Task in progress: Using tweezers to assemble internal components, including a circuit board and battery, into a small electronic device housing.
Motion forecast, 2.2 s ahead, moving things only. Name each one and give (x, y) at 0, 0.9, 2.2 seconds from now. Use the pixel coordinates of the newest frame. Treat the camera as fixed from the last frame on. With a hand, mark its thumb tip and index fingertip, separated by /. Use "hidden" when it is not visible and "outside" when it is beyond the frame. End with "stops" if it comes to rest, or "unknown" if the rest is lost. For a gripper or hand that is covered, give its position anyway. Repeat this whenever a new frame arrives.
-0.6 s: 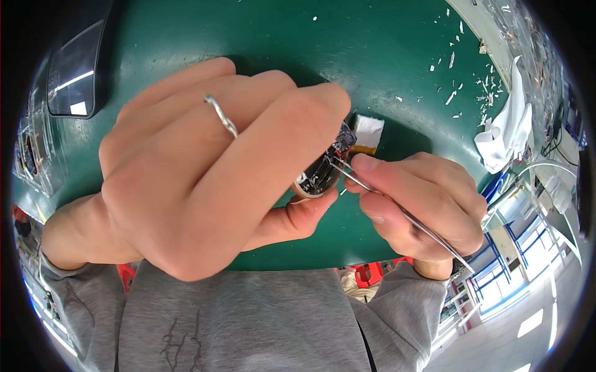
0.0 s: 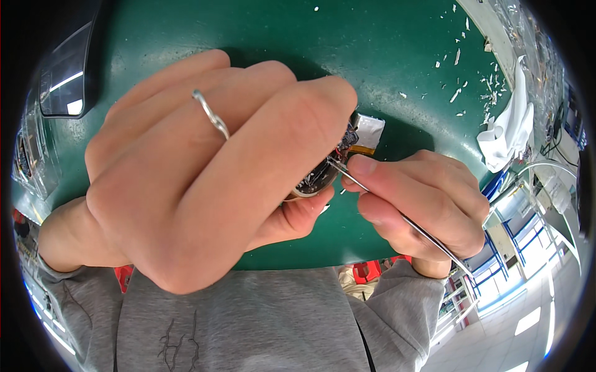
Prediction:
left hand: (297, 168)/(316, 84) (288, 167)/(309, 88) (278, 167)/(310, 89)
right hand: (349, 217)/(362, 163) (342, 210)/(356, 169) (341, 205)/(350, 166)

